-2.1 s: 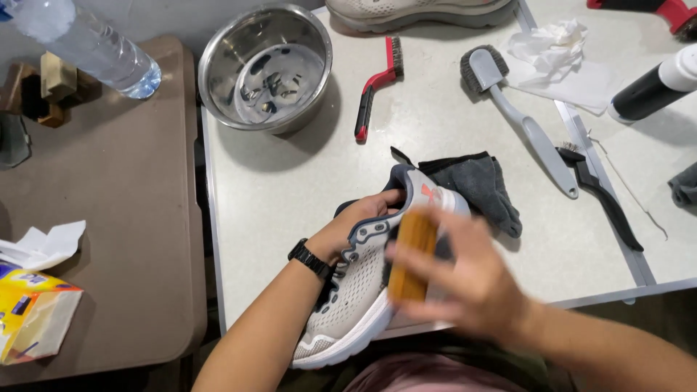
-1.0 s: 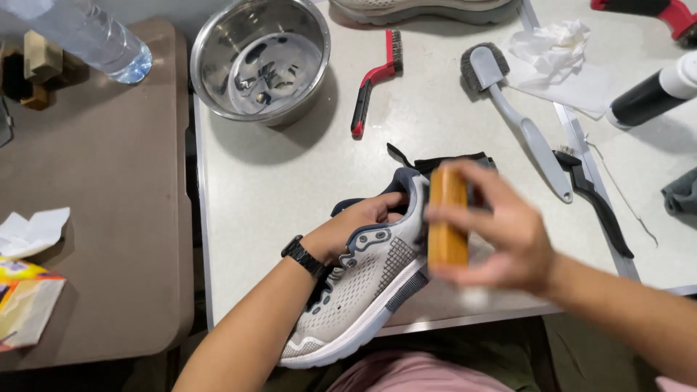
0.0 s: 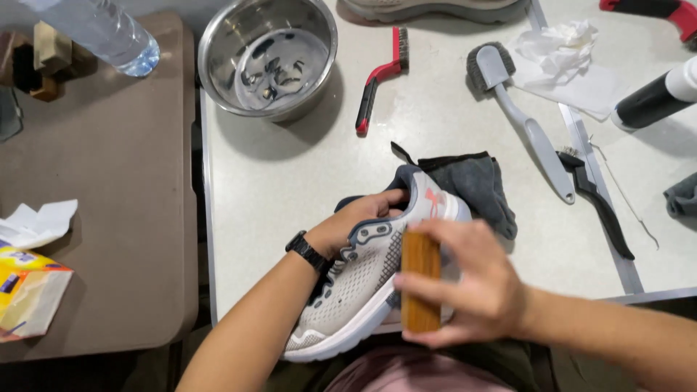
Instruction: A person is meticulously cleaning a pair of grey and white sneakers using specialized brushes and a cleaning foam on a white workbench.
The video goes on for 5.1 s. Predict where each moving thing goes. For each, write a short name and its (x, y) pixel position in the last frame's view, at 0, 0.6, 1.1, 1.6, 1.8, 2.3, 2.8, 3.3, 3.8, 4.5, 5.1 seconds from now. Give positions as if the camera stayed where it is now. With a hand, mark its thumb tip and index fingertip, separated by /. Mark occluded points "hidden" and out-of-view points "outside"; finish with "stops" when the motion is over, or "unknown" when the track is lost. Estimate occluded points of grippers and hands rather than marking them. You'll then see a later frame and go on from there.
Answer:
grey and white sneaker: (365, 272) (356, 276) (368, 278) (373, 278) (368, 281) (380, 285) (386, 274) (382, 268) (374, 280) (379, 271) (379, 274)
wooden brush with black bristles: (419, 279) (377, 309) (399, 246) (398, 227) (385, 270) (420, 290) (460, 207) (463, 183) (468, 222) (445, 242) (453, 205)
left hand: (408, 224)/(422, 207) (412, 227)/(427, 198) (415, 222)/(433, 200) (416, 211)/(424, 220) (422, 220)/(438, 211) (427, 232)/(429, 226) (428, 231)/(432, 220) (421, 219)/(432, 204) (404, 188)/(427, 225) (398, 360)/(354, 286) (391, 360)/(356, 284)
right hand: (400, 333)/(400, 280) (357, 357)/(354, 311) (370, 288)/(383, 240) (372, 263)/(376, 218) (364, 302)/(359, 269) (408, 340)/(400, 295) (451, 254)/(445, 206) (446, 204)/(457, 171) (449, 255)/(461, 213) (432, 290)/(448, 241) (427, 241)/(465, 205)

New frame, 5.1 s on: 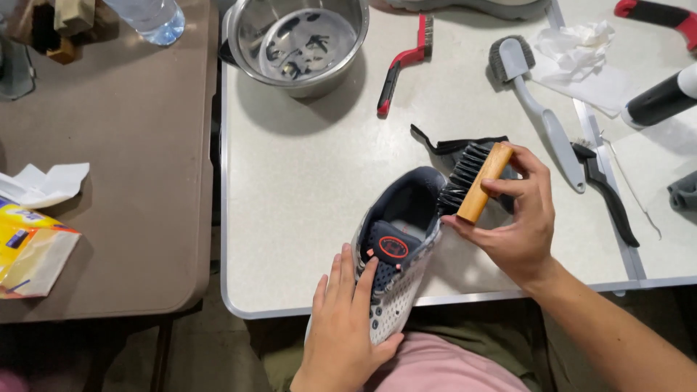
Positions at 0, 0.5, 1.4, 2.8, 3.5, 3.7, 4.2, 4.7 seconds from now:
grey and white sneaker: (394, 253) (394, 242) (393, 250) (353, 218) stops
wooden brush with black bristles: (477, 183) (453, 260) (475, 210) (474, 242) (454, 261) (438, 284) (456, 253) (472, 236)
left hand: (400, 338)/(372, 259) (381, 330)/(366, 249) (387, 220)/(397, 214) (385, 219)/(399, 208) (362, 216)/(371, 200) (356, 214)/(371, 200) (357, 217)/(373, 204) (358, 217)/(368, 198)
right hand: (448, 218)/(489, 182) (438, 302)/(456, 266) (452, 248)/(483, 208) (454, 289)/(478, 246) (461, 298)/(442, 272) (428, 314)/(430, 293) (423, 280)/(451, 263) (449, 261)/(454, 246)

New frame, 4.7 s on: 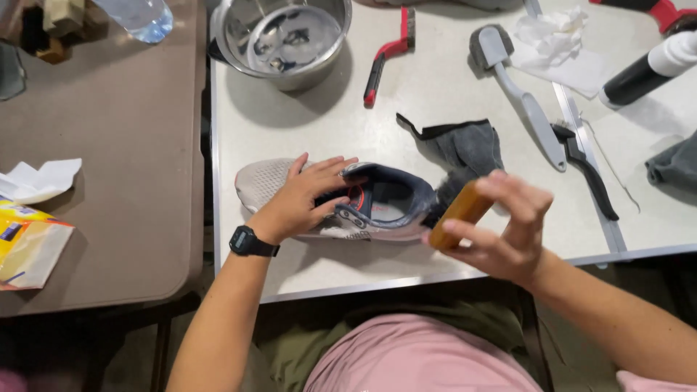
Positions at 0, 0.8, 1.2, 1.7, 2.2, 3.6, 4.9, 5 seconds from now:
wooden brush with black bristles: (457, 211) (429, 249) (455, 211) (441, 220) (459, 201) (488, 205) (474, 205) (411, 252)
right hand: (437, 238)/(440, 222) (425, 268)/(419, 262) (426, 235)/(456, 208) (405, 251)/(439, 229) (409, 238)/(455, 215) (429, 230)/(464, 212) (411, 222)/(447, 207) (368, 273)/(383, 254)

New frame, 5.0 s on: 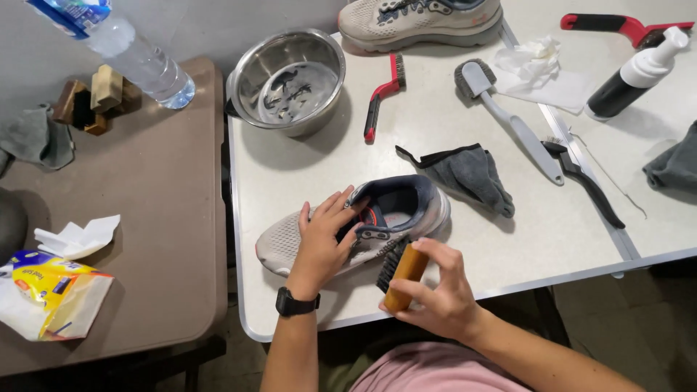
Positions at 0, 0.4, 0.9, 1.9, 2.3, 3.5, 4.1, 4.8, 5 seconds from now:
wooden brush with black bristles: (402, 273) (406, 261) (479, 229) stops
dark grey cloth with black trim: (470, 174) (470, 174) (470, 174) (393, 178) (394, 182) (388, 208) (413, 186) (421, 270) (446, 203)
left hand: (360, 224)/(366, 207) (361, 223)/(363, 199) (354, 220)/(351, 200) (354, 216)/(351, 198) (355, 217)/(351, 195) (355, 218)/(350, 191) (354, 219)/(350, 192) (350, 217)/(348, 192) (356, 208)/(355, 195)
right hand: (382, 301)/(394, 280) (386, 291)/(395, 265) (461, 180)/(473, 125) (415, 198)/(387, 184) (415, 207)/(388, 177) (400, 206)/(421, 172) (427, 196)/(424, 153) (430, 257)/(399, 236) (467, 198)/(455, 158)

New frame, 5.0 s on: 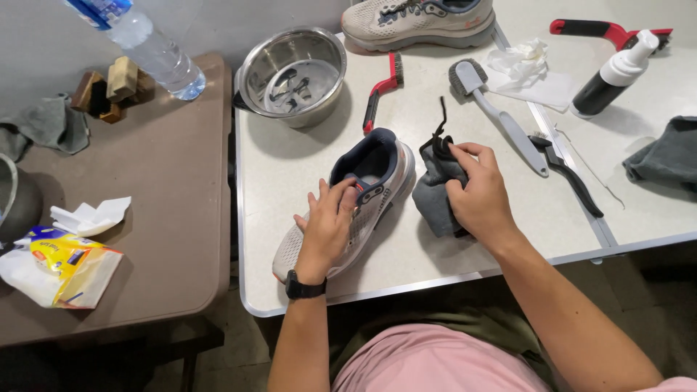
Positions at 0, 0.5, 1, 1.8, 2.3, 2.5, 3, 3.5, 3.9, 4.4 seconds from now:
grey and white sneaker: (348, 209) (348, 203) (331, 206) (327, 209) (365, 213) (346, 212) (317, 206) (316, 205) (320, 206) (313, 212)
dark grey cloth with black trim: (439, 191) (377, 251) (512, 252) (527, 211) stops
left hand: (354, 190)/(354, 181) (347, 203)/(344, 197) (325, 207)/(318, 203) (413, 224)/(385, 188) (384, 290)/(353, 271) (324, 281)/(306, 272) (266, 260)/(266, 249) (261, 256)/(261, 246) (270, 259)/(262, 253) (302, 248)/(285, 259)
right hand: (459, 186)/(449, 149) (391, 266)/(358, 238) (527, 244)/(505, 209) (544, 206)/(532, 180) (543, 206)/(532, 180) (543, 206)/(531, 181) (543, 206)/(531, 182) stops

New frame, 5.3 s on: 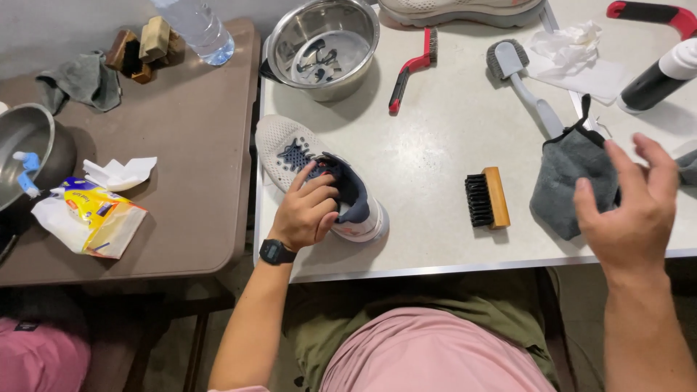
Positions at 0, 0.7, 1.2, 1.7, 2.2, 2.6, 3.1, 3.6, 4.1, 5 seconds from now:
grey and white sneaker: (321, 182) (346, 210) (356, 200) (357, 200) (352, 206) (348, 208) (344, 224) (341, 220) (345, 205) (350, 180)
wooden brush with black bristles: (488, 198) (486, 199) (446, 248) (462, 195) (452, 208) (448, 224) (449, 224) (425, 266) (418, 259) (414, 244)
left hand: (335, 215)/(329, 212) (393, 187)/(358, 209) (423, 177)/(392, 204) (423, 177)/(389, 204) (411, 188)/(380, 216) (403, 199)/(374, 227) (388, 226)/(365, 250) (382, 226)/(364, 250) (386, 207)/(375, 230) (393, 180)/(375, 206)
right hand: (589, 179)/(612, 145) (490, 233)/(487, 166) (438, 285)/(447, 220) (449, 224)/(475, 167) (445, 228)/(464, 184) (439, 256)/(456, 191) (432, 248)/(460, 199) (415, 305)/(424, 244) (406, 305)/(419, 236) (399, 284)/(409, 219)

